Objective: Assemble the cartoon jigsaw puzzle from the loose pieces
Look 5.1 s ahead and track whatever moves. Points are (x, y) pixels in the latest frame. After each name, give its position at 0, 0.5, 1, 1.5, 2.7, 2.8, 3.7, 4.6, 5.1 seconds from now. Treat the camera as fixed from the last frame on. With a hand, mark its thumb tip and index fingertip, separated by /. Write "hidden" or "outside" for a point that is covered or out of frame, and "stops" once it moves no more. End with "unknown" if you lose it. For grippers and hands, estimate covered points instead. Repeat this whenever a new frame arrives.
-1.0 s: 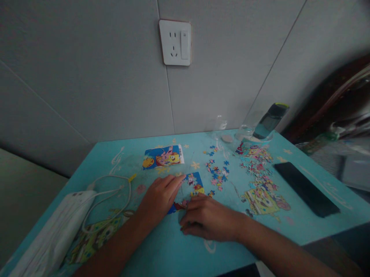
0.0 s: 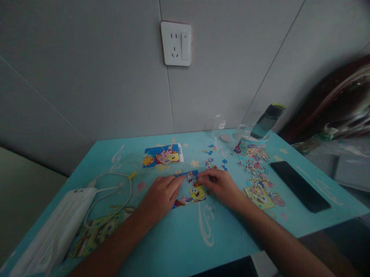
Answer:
yellow jigsaw piece: (197, 182) (208, 167) (209, 168) (206, 172) (174, 192) (170, 190) (161, 197) stops
left hand: (179, 187)/(186, 178) (186, 194)/(186, 194) (185, 196)/(191, 192) (184, 197)/(185, 196) (156, 192)/(156, 195) (158, 194)/(158, 196) (161, 198)/(160, 204) (157, 196)/(159, 200) (158, 194)/(160, 200)
right hand: (200, 181)/(197, 181) (212, 170)/(208, 166) (213, 170)/(208, 167) (210, 172)/(204, 173) (178, 187)/(172, 190) (172, 187)/(167, 188) (165, 195)/(156, 191) (165, 196)/(160, 189) (163, 195)/(161, 191)

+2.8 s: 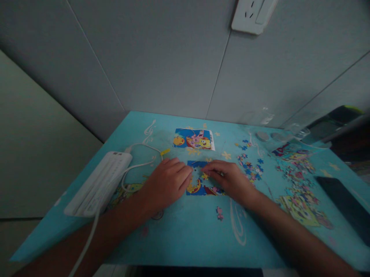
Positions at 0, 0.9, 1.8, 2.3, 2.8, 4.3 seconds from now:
yellow jigsaw piece: (205, 176) (198, 181) stops
left hand: (192, 176)/(189, 178) (198, 181)/(195, 187) (194, 178)/(193, 183) (194, 177)/(194, 183) (192, 178)/(190, 186) (188, 178)/(185, 179)
right hand: (207, 173)/(201, 173) (205, 180)/(196, 173) (201, 180)/(196, 172) (201, 179)/(197, 174) (201, 182)/(194, 176) (203, 181)/(198, 178)

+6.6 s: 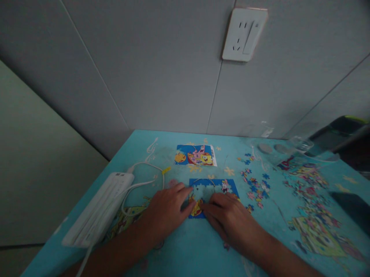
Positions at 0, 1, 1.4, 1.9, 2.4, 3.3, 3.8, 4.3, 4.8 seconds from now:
blue jigsaw piece: hidden hidden hidden (250, 185) (219, 194) (198, 187) (198, 184) (200, 187) (196, 186)
right hand: (206, 212)/(203, 214) (208, 213)/(209, 213) (223, 202)/(221, 202) (254, 191)/(251, 184) (222, 194)/(222, 201) (200, 187)/(199, 192) (204, 183)/(198, 186) (206, 187)/(200, 184) (200, 192)/(195, 188)

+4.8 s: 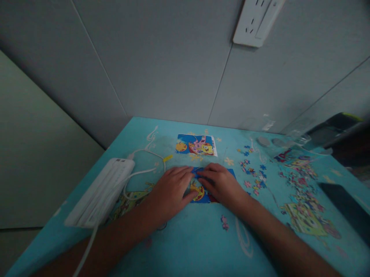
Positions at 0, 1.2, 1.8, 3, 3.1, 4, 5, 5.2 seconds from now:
right hand: (201, 180)/(196, 176) (202, 186)/(196, 179) (203, 184)/(195, 179) (273, 161)/(265, 155) (273, 162)/(265, 156) (266, 167)/(266, 165) (263, 170)/(264, 168) (262, 166)/(259, 164)

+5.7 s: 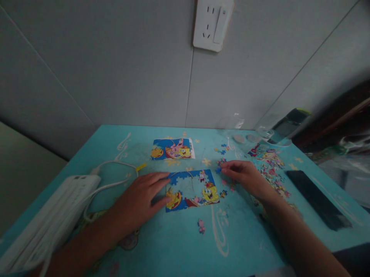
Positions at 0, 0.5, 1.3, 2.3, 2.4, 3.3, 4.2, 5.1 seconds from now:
dark blue jigsaw piece: (220, 168) (209, 176) (207, 175) (236, 161) (236, 161) hidden hidden hidden
blue and yellow jigsaw piece: (217, 150) (217, 150) (217, 150) (217, 150) (217, 150) (217, 151) (174, 187) (169, 188)
right hand: (223, 171)/(220, 169) (214, 178)/(209, 178) (212, 177)/(208, 178) (240, 161)/(236, 159) (240, 161)/(236, 159) (219, 151)/(219, 152) (178, 186)/(176, 191) (172, 189)/(169, 186)

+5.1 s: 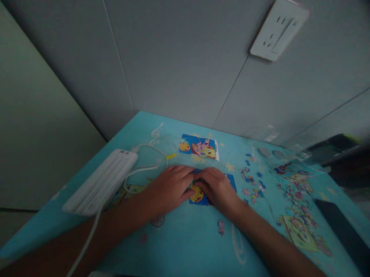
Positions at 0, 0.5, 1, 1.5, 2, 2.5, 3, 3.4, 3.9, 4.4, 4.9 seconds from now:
multicoloured jigsaw piece: hidden hidden hidden (265, 193) (265, 193) (260, 193) (256, 192) (252, 194) (244, 193) (204, 184) (203, 182)
right hand: (197, 183)/(194, 180) (214, 185)/(203, 177) (204, 193)/(201, 190) (237, 216)/(229, 210) (227, 235)/(222, 223) (250, 196)/(244, 196) (257, 196)/(255, 189) (257, 201)/(253, 196) (246, 193)/(244, 194) (207, 182)/(202, 182) (208, 182)/(204, 180)

